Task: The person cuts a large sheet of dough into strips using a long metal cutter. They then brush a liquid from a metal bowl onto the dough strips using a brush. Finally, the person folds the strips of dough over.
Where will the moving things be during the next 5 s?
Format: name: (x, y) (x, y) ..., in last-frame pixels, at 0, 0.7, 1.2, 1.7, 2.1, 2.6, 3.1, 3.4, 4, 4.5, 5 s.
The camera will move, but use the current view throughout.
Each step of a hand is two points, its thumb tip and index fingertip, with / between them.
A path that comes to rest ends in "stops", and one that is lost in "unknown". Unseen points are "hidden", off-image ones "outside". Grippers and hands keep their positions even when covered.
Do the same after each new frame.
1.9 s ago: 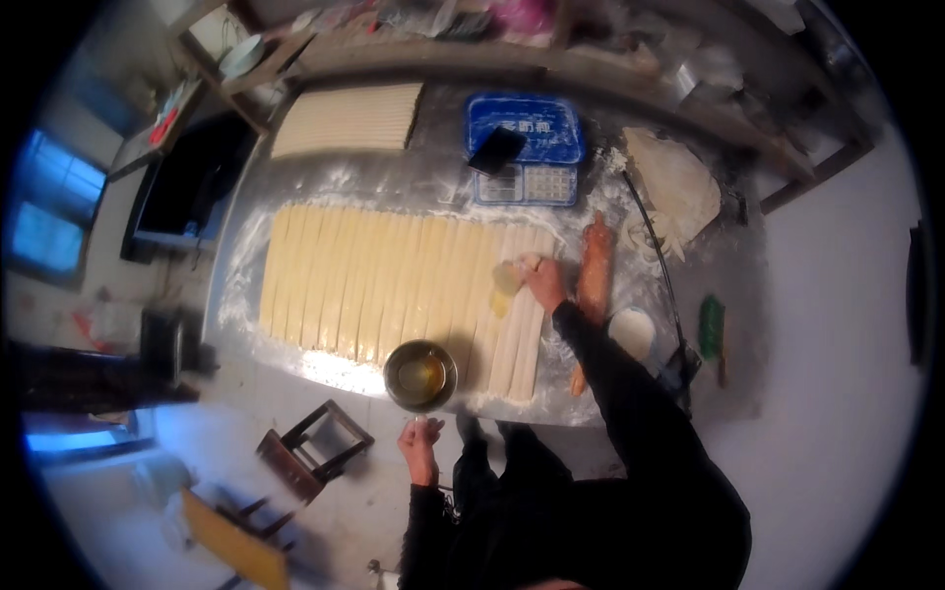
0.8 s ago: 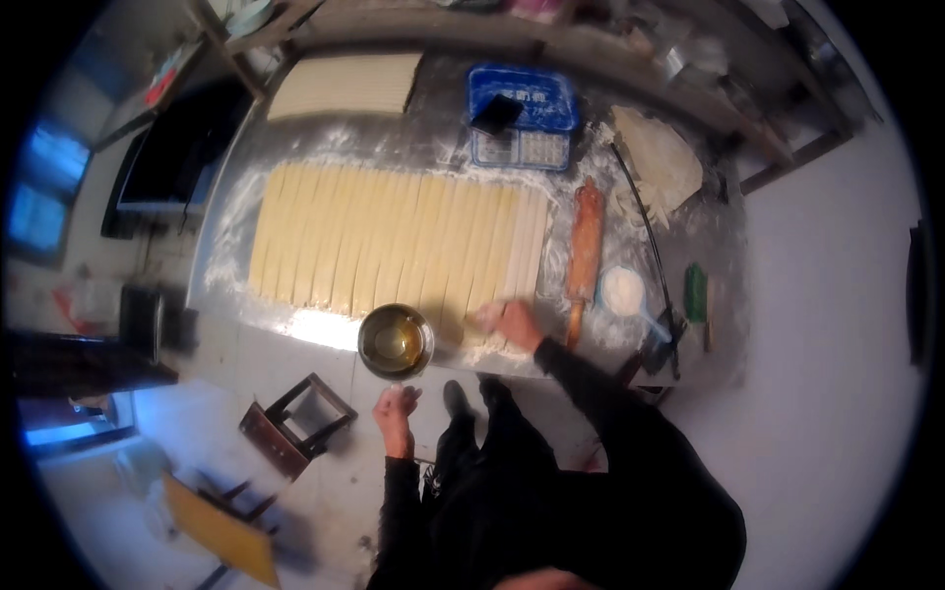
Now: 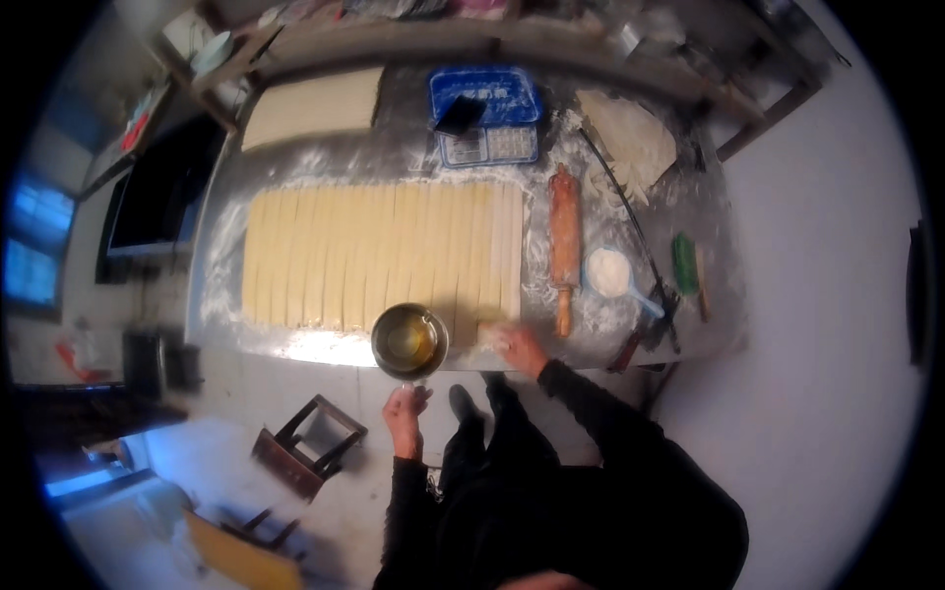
small metal pot with handle: (409, 341) (430, 313) (458, 289) (450, 295) (431, 312) (431, 311) (424, 320) (409, 338) (394, 347) (390, 352) (374, 352)
wooden-handled pastry brush: (493, 333) (493, 304) (475, 269) (520, 232) (503, 183) (507, 214) (522, 212) (507, 247) (505, 307) (513, 333) (514, 313)
left hand: (406, 386)/(418, 394) (429, 357)/(441, 365) (455, 334)/(465, 345) (450, 337)/(460, 345) (436, 353)/(449, 361) (436, 351)/(448, 364) (423, 366)/(436, 375) (413, 382)/(425, 387) (394, 393)/(407, 402) (387, 397)/(399, 409) (373, 397)/(384, 406)
right hand: (496, 338)/(488, 323) (494, 302)/(492, 297) (481, 264)/(483, 267) (534, 219)/(525, 223) (503, 191)/(498, 184) (510, 220)/(501, 213) (518, 213)/(515, 210) (506, 247)/(514, 254) (507, 305)/(509, 304) (521, 330)/(522, 330) (504, 326)/(505, 326)

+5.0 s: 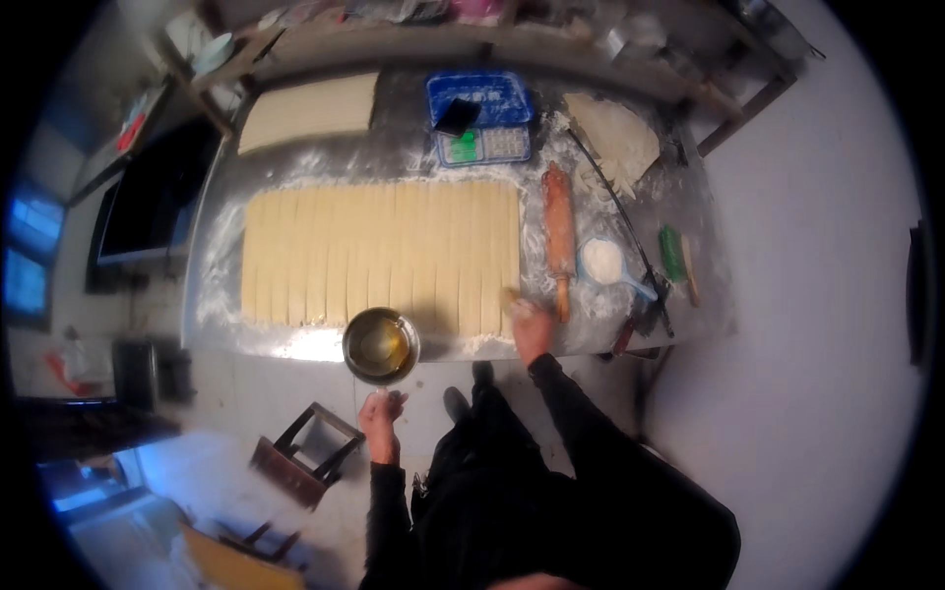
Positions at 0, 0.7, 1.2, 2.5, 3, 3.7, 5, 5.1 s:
small metal pot with handle: (381, 345) (359, 296) (294, 301) (213, 340) (203, 350) (233, 309) (561, 208) (590, 203)
wooden-handled pastry brush: (514, 302) (488, 195) (464, 187) (246, 235) (238, 301) (396, 297) (579, 226) (605, 223)
left hand: (382, 391)/(393, 399) (362, 348)/(375, 355) (309, 344)/(320, 350) (232, 377)/(241, 383) (224, 388)/(233, 391) (244, 353)/(252, 357) (528, 240)/(528, 251) (558, 231)/(557, 241)
right hand: (505, 316)/(505, 316) (487, 198)/(492, 205) (467, 187)/(473, 189) (252, 227)/(257, 226) (253, 312)/(254, 307) (408, 298)/(409, 298) (615, 286)/(632, 277) (635, 320)/(644, 314)

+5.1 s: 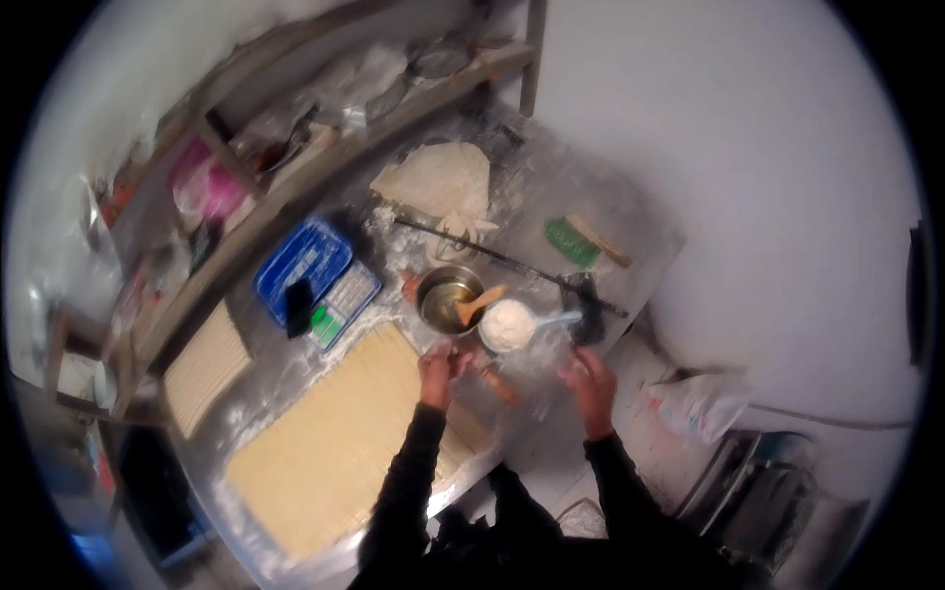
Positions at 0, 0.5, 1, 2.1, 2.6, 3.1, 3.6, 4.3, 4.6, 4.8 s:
small metal pot with handle: (450, 299) (515, 224) stops
wooden-handled pastry brush: (477, 305) (530, 217) (522, 219) stops
batch of oiled dough strips: (298, 484) (298, 484) (298, 484) (298, 484) (299, 490) (296, 490) (291, 491) (283, 491) (276, 490) (271, 481)
single oiled dough strip: (261, 516) (261, 516) (261, 516) (261, 516) (259, 515) (255, 512) (250, 510) (248, 507) (245, 507) (240, 499)
left hand: (446, 343)/(453, 351) (521, 246)/(524, 251) (425, 305)/(433, 305) (284, 530)/(293, 535) (275, 526)/(287, 523) (261, 508)/(270, 499) (252, 502)/(260, 492) (232, 486)/(243, 476) (230, 481)/(241, 472) (220, 470)/(230, 463)
right hand: (569, 370)/(576, 353) (620, 426)/(619, 417) (537, 421)/(533, 412) (378, 513)/(376, 517) (353, 509)/(362, 513) (316, 477)/(319, 476) (307, 469)/(308, 461) (288, 449)/(289, 436) (265, 441)/(265, 433) (270, 431)/(266, 418)

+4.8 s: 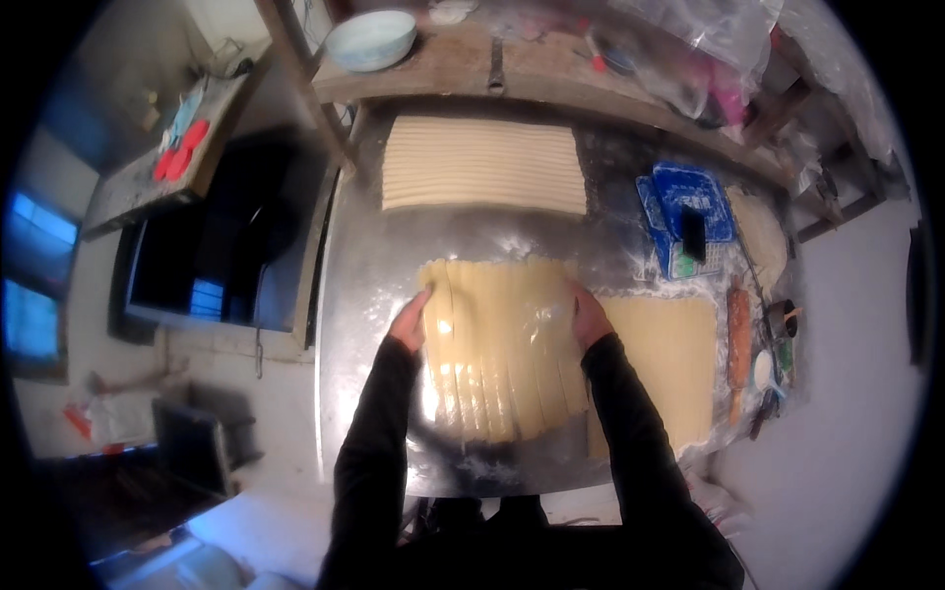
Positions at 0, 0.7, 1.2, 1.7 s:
single oiled dough strip: (431, 342) (429, 337) (447, 377) (425, 449)
left hand: (426, 287)/(442, 287) (431, 279)/(431, 271) (430, 388)/(434, 376) (358, 463)/(349, 451)
right hand: (565, 299)/(563, 282) (562, 378)/(571, 362) (470, 387)/(471, 348) (488, 447)/(498, 438)

